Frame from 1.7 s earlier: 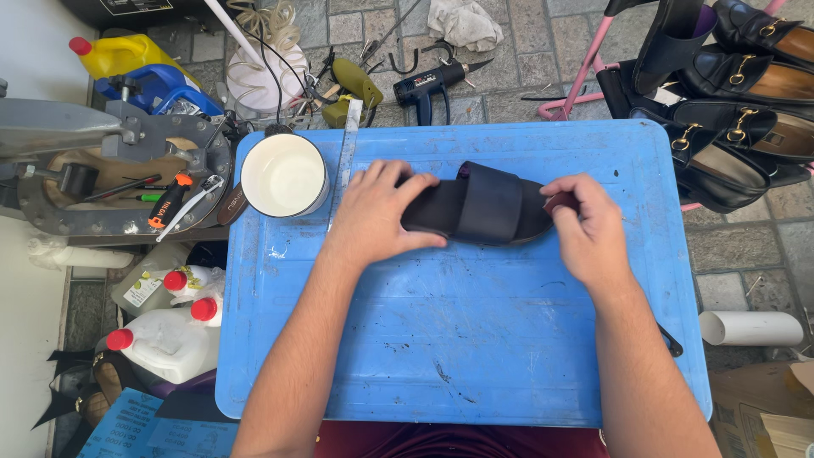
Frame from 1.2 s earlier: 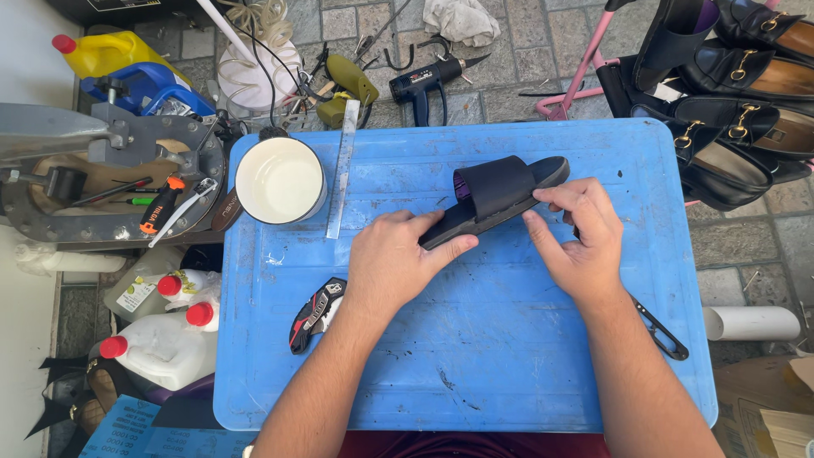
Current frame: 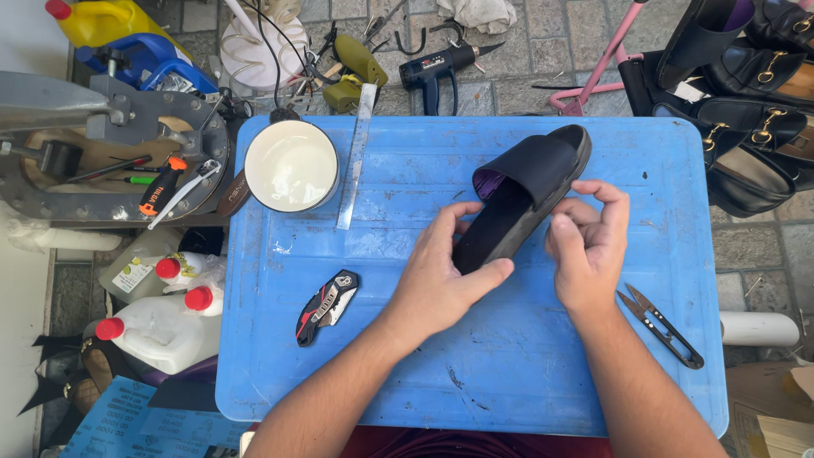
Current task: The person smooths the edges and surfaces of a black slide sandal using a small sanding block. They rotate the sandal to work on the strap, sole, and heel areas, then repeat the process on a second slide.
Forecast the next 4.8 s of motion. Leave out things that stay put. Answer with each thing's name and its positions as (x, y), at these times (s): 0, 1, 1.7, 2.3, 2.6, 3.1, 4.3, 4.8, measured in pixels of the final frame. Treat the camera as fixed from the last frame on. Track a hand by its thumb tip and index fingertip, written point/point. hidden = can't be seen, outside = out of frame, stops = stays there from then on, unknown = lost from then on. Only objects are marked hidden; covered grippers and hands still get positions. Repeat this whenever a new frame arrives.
black slide sandal: (521, 197) (537, 189) (534, 209) (527, 214) (482, 209) (480, 231) (494, 261) (494, 261)
black slide sandal: (697, 33) (697, 33) (697, 33) (697, 33) (697, 33) (697, 33) (697, 33) (811, 0)
small reddish-brown sanding block: hidden hidden hidden hidden hidden (567, 245) (493, 222) (458, 216)
left hand: (506, 269)/(474, 209) (516, 295)/(492, 209) (503, 279)/(514, 246) (482, 243)/(485, 234) (460, 217)/(428, 171) (445, 215)/(456, 174) (477, 234)/(475, 218) (456, 228)/(436, 198)
right hand: (557, 216)/(583, 181) (617, 214)/(565, 221) (619, 208)/(553, 215) (606, 205)/(531, 200) (509, 276)/(530, 173) (537, 248)/(541, 213) (508, 243)/(525, 218) (744, 89)/outside

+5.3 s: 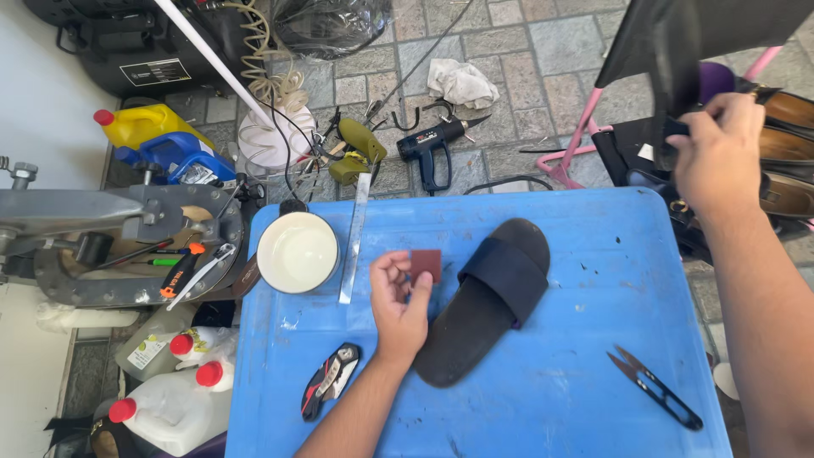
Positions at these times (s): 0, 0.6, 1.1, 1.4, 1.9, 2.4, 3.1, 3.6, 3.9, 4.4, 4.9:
black slide sandal: (487, 300) (487, 300) (468, 294) (517, 253) (527, 235) (527, 235) (527, 235) (530, 240) (533, 237) (530, 230) (514, 227)
black slide sandal: (679, 79) (392, 288) (389, 314) (389, 314) (389, 314) (418, 307) stops
small reddish-brown sanding block: (425, 266) (297, 287) (351, 266) (351, 272) (357, 276) (363, 262) (378, 252) (381, 252) (372, 247) (382, 246) (379, 245)
left hand: (427, 273)/(406, 252) (302, 296)/(293, 280) (351, 277)/(348, 262) (351, 278)/(353, 266) (357, 283)/(359, 270) (367, 268)/(366, 255) (376, 271)/(386, 255) (396, 286)/(393, 249) (379, 271)/(384, 245) (409, 306)/(393, 242) (408, 307)/(391, 240)
right hand: (684, 149)/(690, 140) (454, 296)/(438, 283) (478, 306)/(475, 257) (536, 246)/(538, 201) (434, 324)/(435, 267) (452, 269)/(451, 237) (484, 264)/(497, 236) (554, 230)/(569, 199) (562, 236)/(574, 199) (496, 257)/(575, 198) (507, 260)/(546, 212)

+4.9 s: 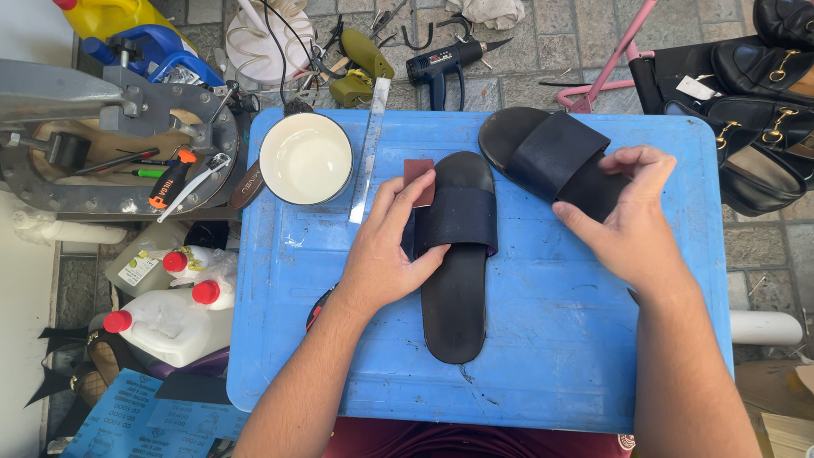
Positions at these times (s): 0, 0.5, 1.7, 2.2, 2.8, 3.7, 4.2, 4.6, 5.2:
black slide sandal: (572, 169) (605, 162) (663, 173) (670, 170) (694, 140) (674, 156) stops
black slide sandal: (455, 254) (455, 254) (455, 254) (455, 254) (455, 254) (455, 254) (467, 258) (486, 257) (486, 263)
small reddish-brown sanding block: (418, 179) (421, 179) (409, 173) (406, 174) (410, 178) (498, 256) (610, 198) (565, 202) (578, 193)
left hand: (446, 251)/(434, 174) (450, 246)/(431, 174) (413, 201)/(418, 167) (413, 200)/(417, 167) (423, 206)/(421, 171) (482, 271)/(481, 261) (456, 240)/(442, 191) (459, 239)/(471, 188) (491, 249)/(465, 181)
right hand: (557, 207)/(617, 151) (624, 190)/(660, 152) (754, 133)/(730, 145) (780, 127)/(750, 143) (699, 166)/(743, 127) (504, 265)/(500, 253) (626, 191)/(632, 192) (576, 199)/(579, 192) (577, 197)/(584, 174)

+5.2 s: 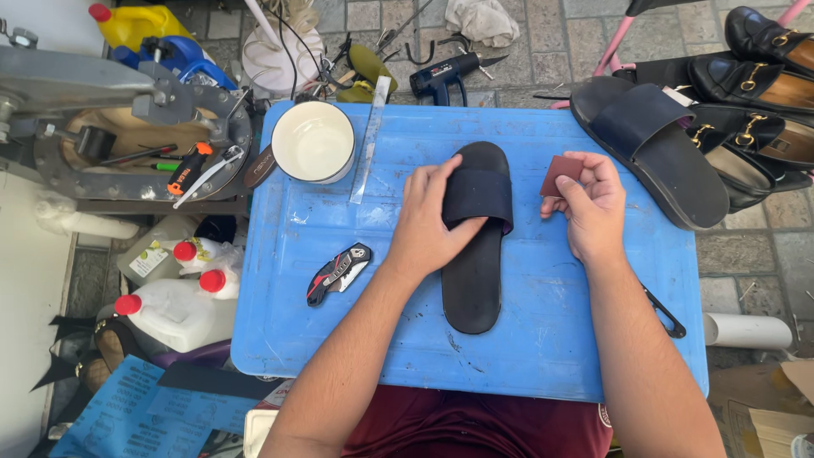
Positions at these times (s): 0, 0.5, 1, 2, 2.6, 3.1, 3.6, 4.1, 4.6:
black slide sandal: (476, 235) (475, 230) (471, 198) (458, 205) (456, 210) (456, 207) (457, 208) (460, 238) (458, 240)
small reddish-brown sanding block: (561, 176) (557, 179) (576, 182) (542, 155) (526, 144) (514, 139) (515, 136) (509, 154) (492, 193)
left hand: (480, 221)/(457, 157) (464, 203)/(466, 155) (451, 202)/(398, 163) (449, 255)/(440, 243) (449, 273)/(441, 252) (467, 309)/(442, 251) (472, 125)/(484, 105) (491, 157)/(507, 132) (492, 156)/(506, 128)
right hand: (561, 179)/(567, 158) (559, 178)/(564, 161) (582, 177)/(584, 167) (546, 170)/(555, 163) (524, 165)/(515, 154) (509, 160)/(502, 150) (509, 161)/(504, 150) (502, 182)/(500, 169) (494, 223)/(477, 209)

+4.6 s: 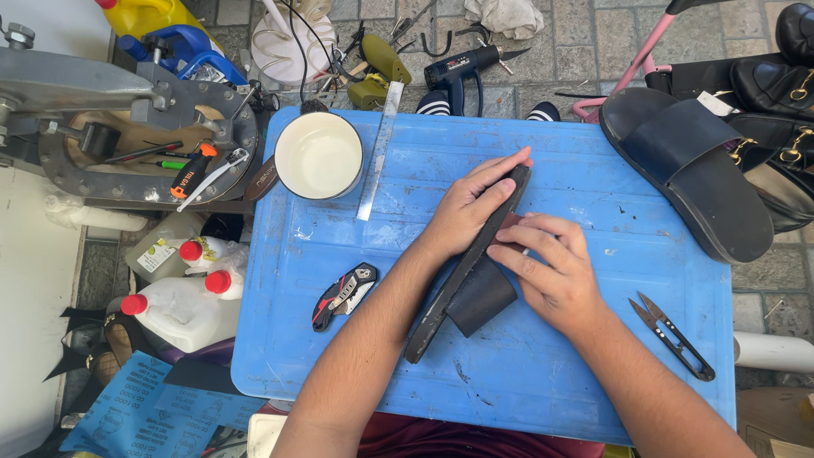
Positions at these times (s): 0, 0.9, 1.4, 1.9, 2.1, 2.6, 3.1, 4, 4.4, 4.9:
black slide sandal: (471, 267) (473, 268) (472, 271) (472, 271) (467, 270) (471, 273) (471, 271) (474, 272) (475, 274) (486, 283)
small reddish-brown sanding block: (510, 228) (516, 227) (523, 214) (532, 205) (512, 227) (518, 224) (530, 205) (530, 200) (563, 204) (547, 211)
left hand: (511, 183)/(526, 152) (513, 185)/(529, 151) (512, 188)/(528, 157) (511, 190)/(527, 158) (509, 186)/(526, 155) (511, 189)/(526, 157) (509, 189)/(527, 157) (510, 189)/(524, 157) (507, 188)/(521, 156) (504, 186)/(508, 163)
right hand: (511, 259)/(494, 247) (512, 255)/(497, 247) (520, 245)/(506, 235) (522, 238)/(512, 228) (508, 261)/(497, 251) (511, 254)/(498, 245) (523, 239)/(509, 229) (522, 238)/(508, 228) (550, 228)/(551, 219) (559, 223)/(553, 211)

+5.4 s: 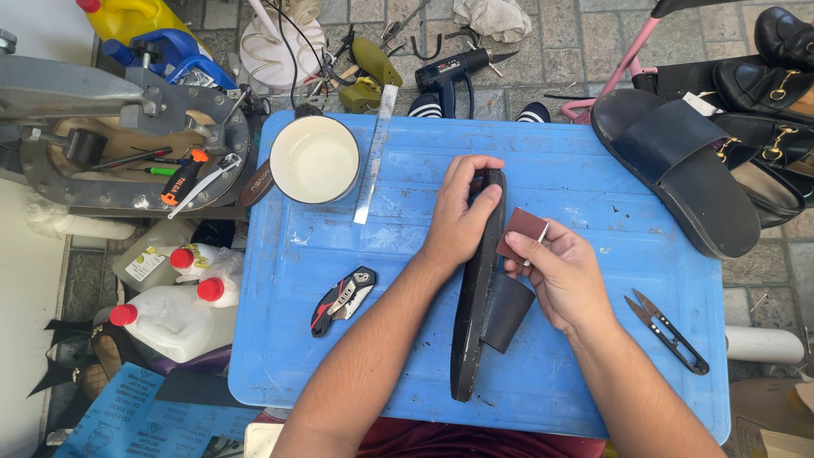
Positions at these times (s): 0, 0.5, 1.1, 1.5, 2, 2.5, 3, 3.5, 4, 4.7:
small reddish-brown sanding block: (521, 235) (526, 225) (520, 224) (524, 228) (520, 230) (523, 229) (518, 242) (512, 252) (521, 246) (528, 232)
right hand: (514, 236)/(514, 228) (505, 238)/(521, 220) (501, 236)/(524, 227) (505, 239)/(527, 230) (502, 240)/(526, 232) (504, 244)/(522, 230) (502, 253)/(523, 243) (498, 262)/(518, 252) (505, 256)/(525, 247) (535, 224)/(533, 230)

